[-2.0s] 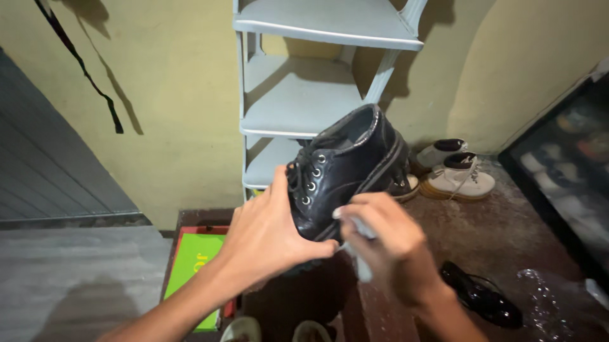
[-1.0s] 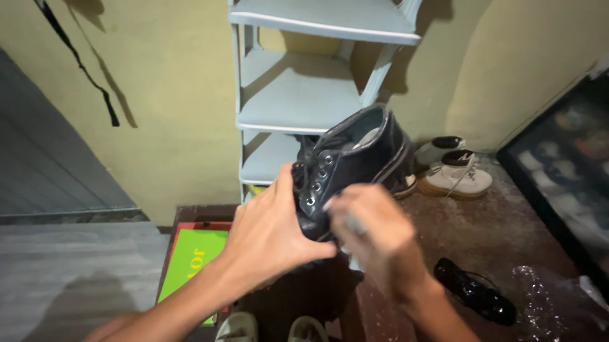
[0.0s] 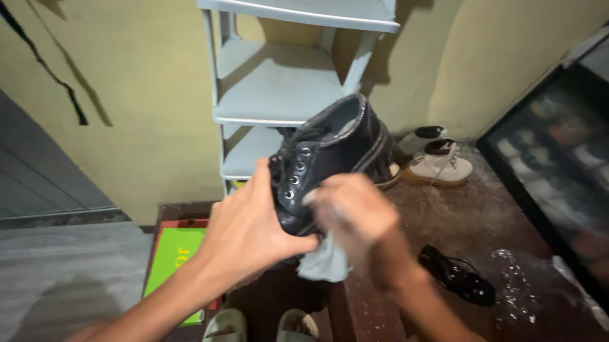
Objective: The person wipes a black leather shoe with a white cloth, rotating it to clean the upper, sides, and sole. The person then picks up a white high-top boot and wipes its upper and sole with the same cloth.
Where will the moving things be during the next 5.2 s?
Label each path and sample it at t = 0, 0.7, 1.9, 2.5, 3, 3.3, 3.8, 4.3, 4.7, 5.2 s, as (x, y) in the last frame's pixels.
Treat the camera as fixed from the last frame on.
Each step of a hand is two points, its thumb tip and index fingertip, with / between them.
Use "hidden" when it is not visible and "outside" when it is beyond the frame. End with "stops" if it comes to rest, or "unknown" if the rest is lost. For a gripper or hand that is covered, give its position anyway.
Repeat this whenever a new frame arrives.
black leather lace-up shoe: (326, 163) (324, 163) (350, 168) (326, 147) (333, 153) (335, 147) (333, 148) (329, 152) (333, 149) (335, 158)
white cloth: (325, 256) (331, 254) (383, 221) (346, 227) (348, 235) (337, 243) (336, 242) (317, 259) (329, 243) (331, 250)
left hand: (312, 241)/(276, 170) (315, 234)/(274, 158) (323, 243)/(293, 149) (310, 210)/(273, 148) (317, 223)/(280, 143) (316, 221)/(277, 144) (319, 218)/(277, 141) (315, 220)/(274, 143) (317, 219)/(276, 143) (318, 225)/(283, 149)
right hand: (317, 213)/(318, 197) (320, 222)/(317, 211) (393, 174)/(394, 166) (349, 184)/(350, 174) (352, 183)/(358, 173) (345, 199)/(350, 182) (343, 194)/(347, 183) (331, 208)/(336, 195) (329, 199)/(333, 188) (330, 212)/(331, 197)

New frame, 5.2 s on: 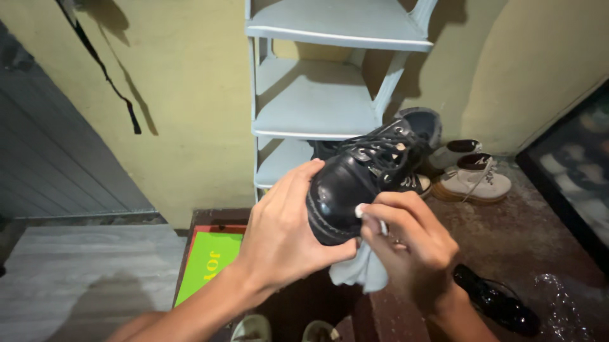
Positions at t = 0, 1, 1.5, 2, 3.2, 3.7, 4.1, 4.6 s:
black leather lace-up shoe: (369, 173) (365, 175) (364, 175) (361, 174) (374, 169) (375, 165) (388, 166) (389, 170)
white cloth: (362, 264) (353, 270) (351, 275) (343, 276) (359, 264) (362, 260) (366, 265) (374, 261)
left hand: (349, 238)/(319, 162) (346, 243)/(314, 163) (356, 245)/(316, 163) (349, 238)/(312, 162) (347, 236)/(316, 157) (349, 237)/(314, 158) (353, 245)/(322, 162) (355, 248)/(331, 168)
right hand: (361, 225)/(364, 211) (352, 229)/(357, 215) (350, 231)/(354, 222) (345, 227)/(350, 216) (370, 210)/(378, 200) (376, 209)/(381, 202) (383, 209)/(391, 203) (385, 198)/(392, 191)

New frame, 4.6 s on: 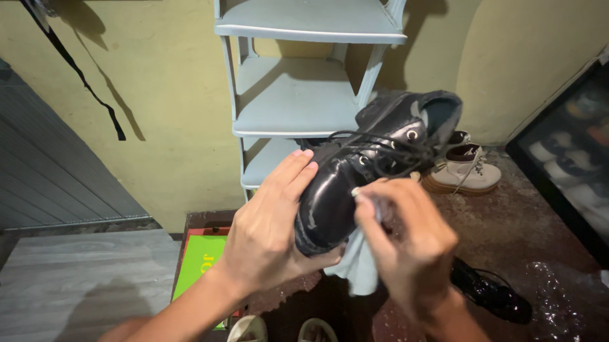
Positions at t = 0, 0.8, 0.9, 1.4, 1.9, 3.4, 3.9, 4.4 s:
black leather lace-up shoe: (369, 163) (369, 165) (367, 169) (367, 169) (368, 164) (364, 173) (352, 165) (350, 165)
white cloth: (358, 256) (362, 250) (355, 259) (359, 259) (353, 257) (349, 266) (329, 269) (324, 266)
left hand: (340, 245)/(309, 164) (335, 245)/(313, 169) (333, 247)/(313, 171) (335, 246)/(315, 172) (334, 248)/(317, 171) (332, 246)/(314, 169) (323, 232)/(295, 155) (335, 237)/(296, 154)
right hand: (367, 192)/(373, 184) (364, 192)/(369, 181) (360, 196)/(366, 184) (358, 202)/(367, 193) (357, 188)/(362, 178) (344, 209)/(346, 196) (339, 216)/(341, 208) (335, 223)/(336, 212)

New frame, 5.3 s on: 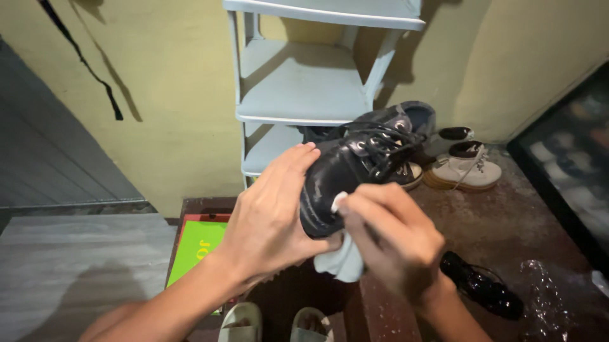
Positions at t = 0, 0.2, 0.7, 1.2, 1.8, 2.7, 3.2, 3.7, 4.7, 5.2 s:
black leather lace-up shoe: (360, 163) (363, 160) (370, 158) (366, 153) (355, 155) (371, 145) (345, 157) (350, 159) (289, 133) (269, 121)
white cloth: (343, 255) (343, 255) (346, 264) (353, 227) (356, 221) (376, 231) (369, 237) (419, 199) (356, 232) (349, 246)
left hand: (333, 233)/(312, 151) (334, 232)/(311, 150) (330, 241)/(323, 159) (320, 213)/(322, 149) (326, 240)/(317, 152) (326, 226)/(286, 119) (306, 142)/(352, 164) (312, 161)/(357, 170) (295, 183)/(296, 154) (298, 198)/(282, 144)
right hand: (340, 211)/(344, 200) (345, 210)/(346, 200) (352, 199)/(353, 187) (304, 253)/(350, 185) (316, 237)/(352, 188) (349, 231)/(357, 168) (349, 244)/(346, 168) (451, 181)/(454, 172) (361, 204)/(365, 190) (360, 207)/(357, 193)

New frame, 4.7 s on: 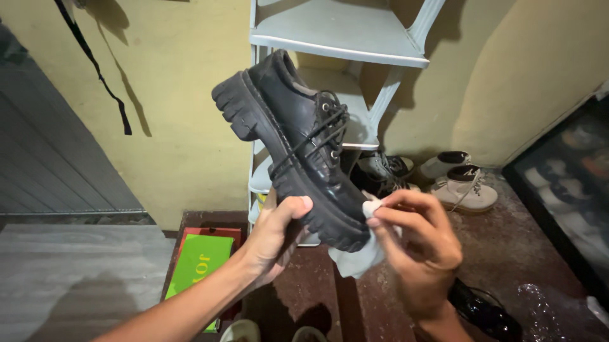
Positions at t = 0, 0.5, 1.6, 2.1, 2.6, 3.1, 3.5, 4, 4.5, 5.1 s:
black leather lace-up shoe: (300, 154) (282, 142) (292, 139) (304, 142) (316, 147) (306, 144) (300, 144) (312, 156) (303, 154) (318, 162)
white cloth: (362, 251) (355, 264) (357, 266) (357, 268) (351, 273) (352, 271) (351, 279) (361, 280) (366, 291) (368, 278)
left hand: (304, 201)/(304, 173) (306, 215)/(292, 164) (320, 222)/(280, 151) (330, 231)/(288, 155) (339, 238)/(288, 154) (331, 231)/(287, 154) (322, 233)/(295, 163) (316, 209)/(301, 169) (335, 228)/(298, 158) (345, 236)/(297, 157)
right hand: (367, 223)/(371, 211) (366, 226)/(364, 214) (366, 226)/(361, 215) (364, 235)/(359, 223) (348, 226)/(351, 212) (352, 226)/(357, 212) (362, 223)/(366, 215) (366, 222)/(369, 212) (360, 227)/(365, 213) (363, 226)/(364, 211)

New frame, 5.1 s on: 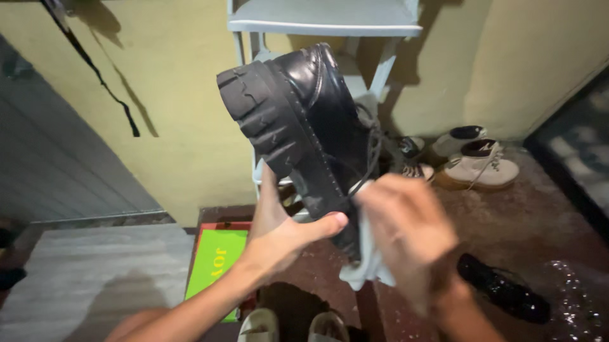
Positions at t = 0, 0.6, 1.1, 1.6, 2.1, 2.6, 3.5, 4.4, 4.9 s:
black leather lace-up shoe: (312, 144) (320, 152) (325, 152) (315, 149) (329, 155) (287, 143) (310, 164) (319, 160) (311, 170)
white cloth: (367, 260) (359, 269) (367, 264) (348, 262) (361, 272) (342, 255) (344, 281) (340, 297) (364, 278)
left hand: (343, 219)/(292, 141) (349, 231)/(303, 143) (355, 230)/(313, 156) (344, 223)/(294, 145) (349, 232)/(310, 158) (285, 172)/(302, 163) (284, 162)/(304, 164) (328, 182)/(286, 145) (327, 175)/(284, 152)
right hand: (361, 208)/(361, 192) (360, 205)/(360, 186) (359, 198)/(361, 185) (352, 202)/(358, 191) (358, 197)/(363, 188) (346, 209)/(350, 198) (331, 239)/(331, 224) (331, 268)/(331, 260) (362, 250)/(362, 244)

